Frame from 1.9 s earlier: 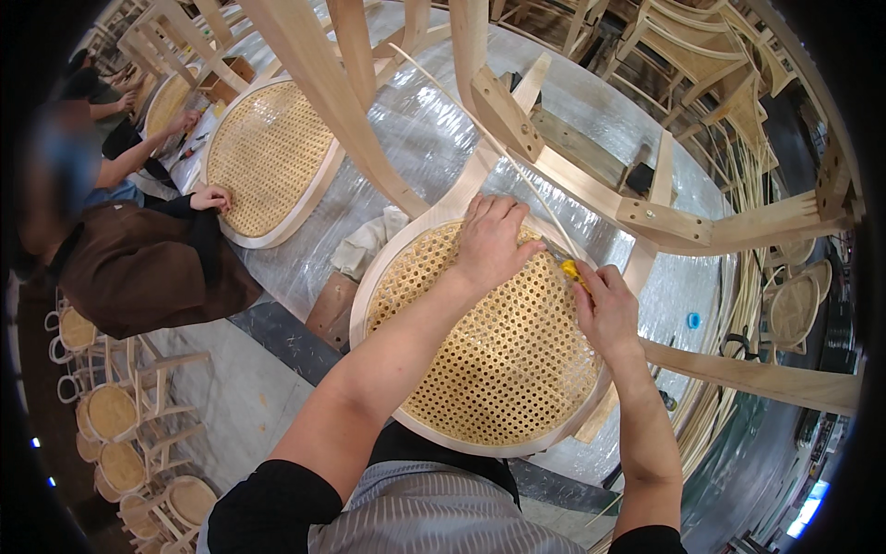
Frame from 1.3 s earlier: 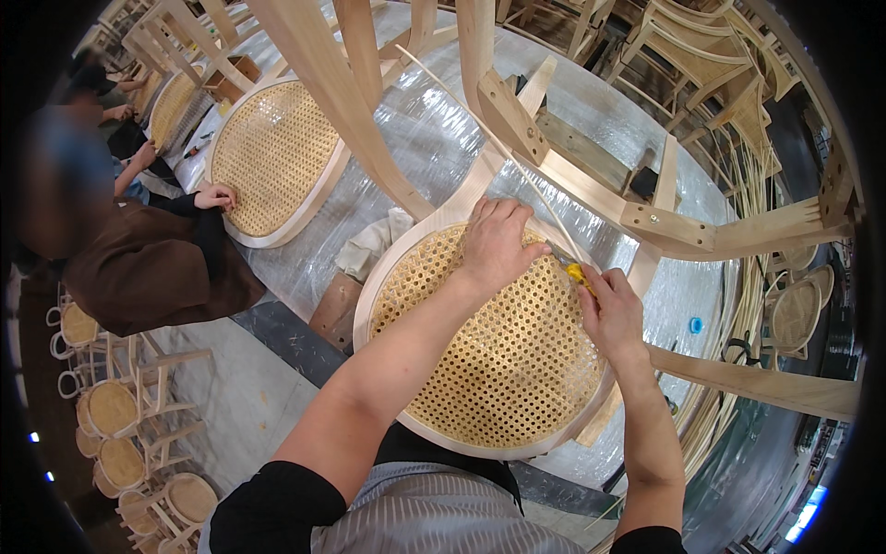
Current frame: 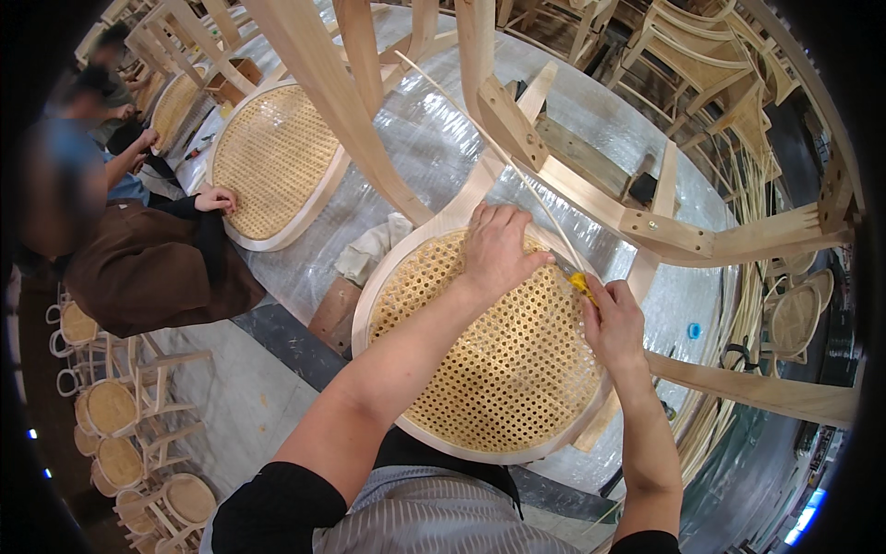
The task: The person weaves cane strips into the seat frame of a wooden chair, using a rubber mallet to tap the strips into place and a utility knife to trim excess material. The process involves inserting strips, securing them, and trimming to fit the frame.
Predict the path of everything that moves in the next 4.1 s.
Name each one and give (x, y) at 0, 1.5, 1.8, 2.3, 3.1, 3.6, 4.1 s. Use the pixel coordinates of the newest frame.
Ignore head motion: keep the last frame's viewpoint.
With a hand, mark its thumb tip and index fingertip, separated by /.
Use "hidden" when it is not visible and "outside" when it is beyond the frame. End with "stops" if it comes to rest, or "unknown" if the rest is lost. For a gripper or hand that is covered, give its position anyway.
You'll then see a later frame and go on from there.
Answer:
yellow utility knife: (581, 284) (584, 286) (578, 281) (577, 279) (606, 322) (648, 444) (623, 418)
left hand: (549, 257)/(530, 214) (529, 231)/(534, 218) (530, 247)/(534, 214) (529, 248)/(535, 214) (543, 233)/(543, 224) (590, 390)/(582, 388) (519, 394)/(515, 385)
right hand: (587, 301)/(589, 276) (589, 297)/(592, 275) (583, 294)/(585, 272) (584, 291)/(584, 269) (607, 338)/(613, 313) (639, 457)/(651, 437) (616, 427)/(637, 411)

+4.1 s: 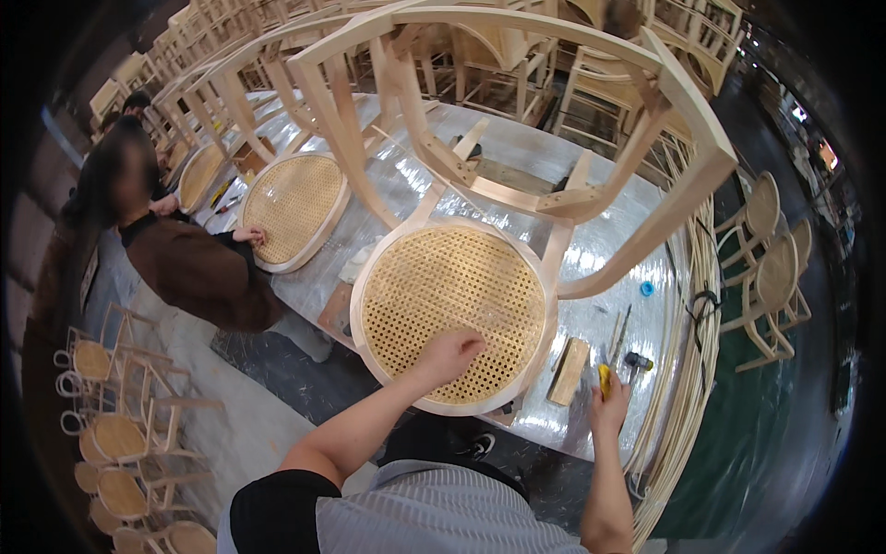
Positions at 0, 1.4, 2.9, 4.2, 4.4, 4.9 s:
yellow utility knife: (604, 379) (601, 351) stops
long thin cane strip: (415, 166) (415, 197) stops
left hand: (483, 342)/(481, 339) (483, 237)/(485, 236) stops
right hand: (599, 387)/(615, 369) (567, 382)/(593, 373) stops

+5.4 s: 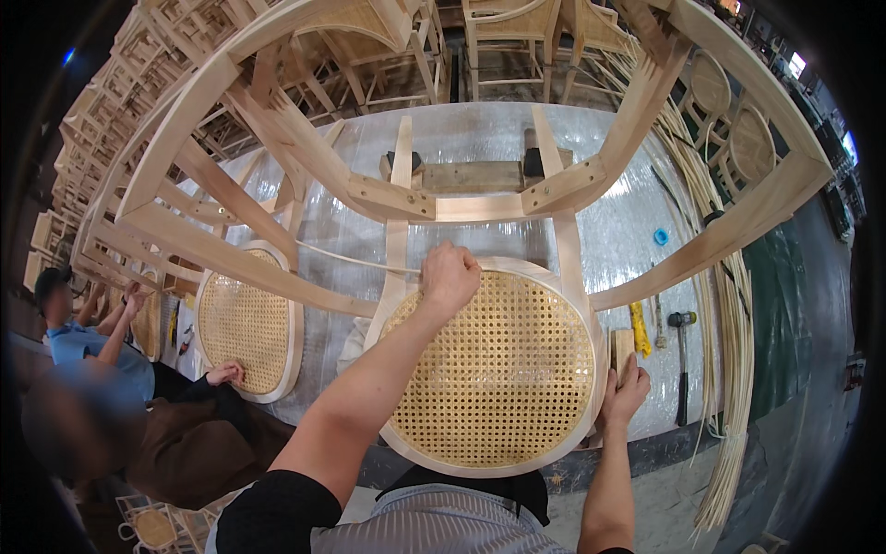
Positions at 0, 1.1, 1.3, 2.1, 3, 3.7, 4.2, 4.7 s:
yellow utility knife: (638, 325) (638, 325) (638, 325) (636, 317) (656, 380) (526, 210) (519, 220) (500, 308)
small wooden block: (623, 356) (623, 356) (623, 356) (623, 356) (638, 386) (499, 209) (485, 233) (483, 233)
right hand: (612, 372)/(636, 350) (654, 346)/(663, 338) (652, 351)/(662, 343) (637, 322)/(647, 312) (638, 387)/(657, 381) (498, 210)/(510, 213) (499, 224)/(512, 228) (489, 315)/(493, 317)

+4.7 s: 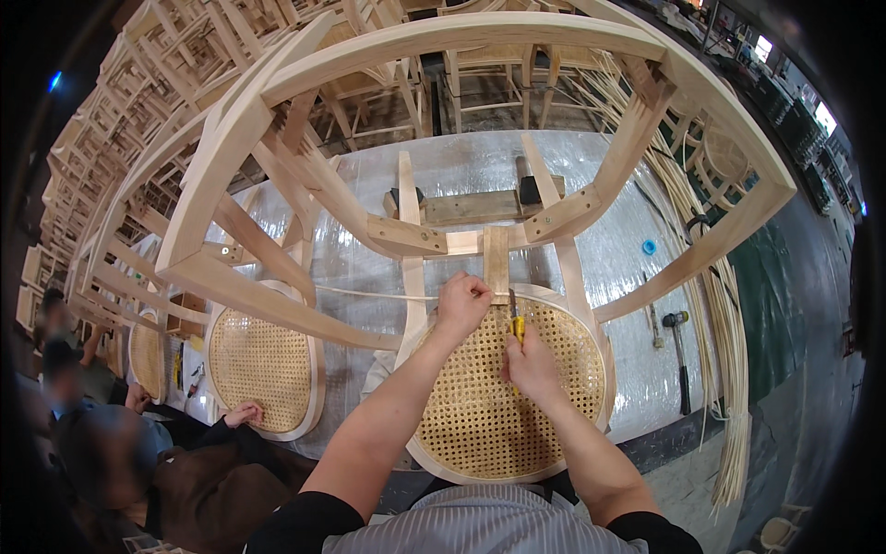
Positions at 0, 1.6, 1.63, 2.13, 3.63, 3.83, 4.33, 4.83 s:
yellow utility knife: (518, 330) (509, 325) (509, 325) (509, 323) (598, 408) (606, 400) (734, 383) (661, 336)
small wooden block: (496, 263) (496, 263) (496, 263) (496, 263) (496, 263) (496, 263) (495, 260) (503, 321)
long thin cane strip: (395, 296) (417, 293) (417, 294) (418, 294) (530, 339) (588, 373) (609, 328) (624, 288)
left hand: (491, 292)/(484, 293) (496, 291)/(494, 289) (496, 291)/(494, 290) (499, 291)/(496, 292) (621, 362)/(627, 350) (740, 372)/(744, 357) (503, 286)/(473, 250) (522, 357)/(501, 328)
right hand: (508, 336)/(510, 338) (501, 333)/(512, 332) (501, 333)/(512, 332) (505, 331)/(514, 328) (587, 385)/(597, 360) (608, 404)/(594, 376) (728, 361)/(729, 358) (648, 322)/(650, 319)

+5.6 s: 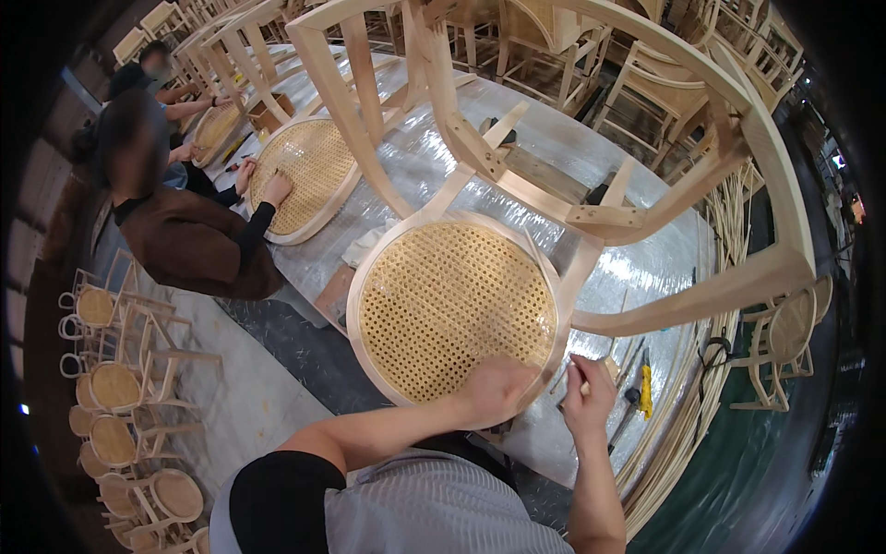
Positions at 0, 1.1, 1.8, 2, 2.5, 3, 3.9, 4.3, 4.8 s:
left hand: (525, 384)/(538, 371) (511, 282)/(522, 250) (512, 296)/(523, 253) (512, 295)/(523, 254) (512, 290)/(523, 254) (506, 288)/(523, 254) (497, 279)/(521, 243) (497, 279)/(519, 237) (509, 277)/(526, 237)
right hand: (576, 363)/(577, 352) (543, 277)/(533, 252) (544, 277)/(536, 255) (543, 274)/(536, 255) (546, 275)/(536, 255) (545, 282)/(533, 253) (635, 459)/(637, 457) (600, 412)/(603, 418) (621, 450)/(631, 445)

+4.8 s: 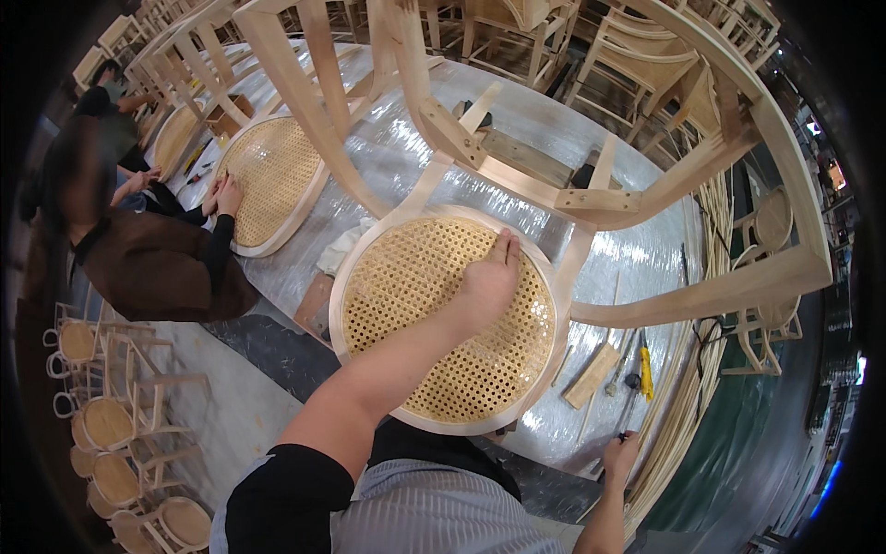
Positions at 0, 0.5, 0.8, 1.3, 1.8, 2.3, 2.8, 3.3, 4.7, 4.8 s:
rubber mallet: (626, 411) (633, 438) (615, 424) (524, 261) (508, 252) (508, 256) (522, 245) (576, 302) (568, 302) (583, 304)
left hand: (501, 274)/(517, 232) (515, 287)/(535, 244) (504, 281)/(525, 242) (367, 232)/(361, 226) (372, 236)/(373, 241) (372, 236)/(373, 241) (370, 237)/(371, 237) (498, 292)/(512, 267) (525, 283)/(538, 258) (524, 283)/(538, 257)
right hand: (622, 436)/(632, 430) (637, 449)/(630, 455) (616, 457)/(610, 458) (553, 309)/(556, 292) (548, 304)/(552, 283) (553, 304)/(555, 280) (558, 299)/(559, 274) (580, 360)/(593, 339) (588, 359)/(592, 329) (589, 355)/(596, 324)

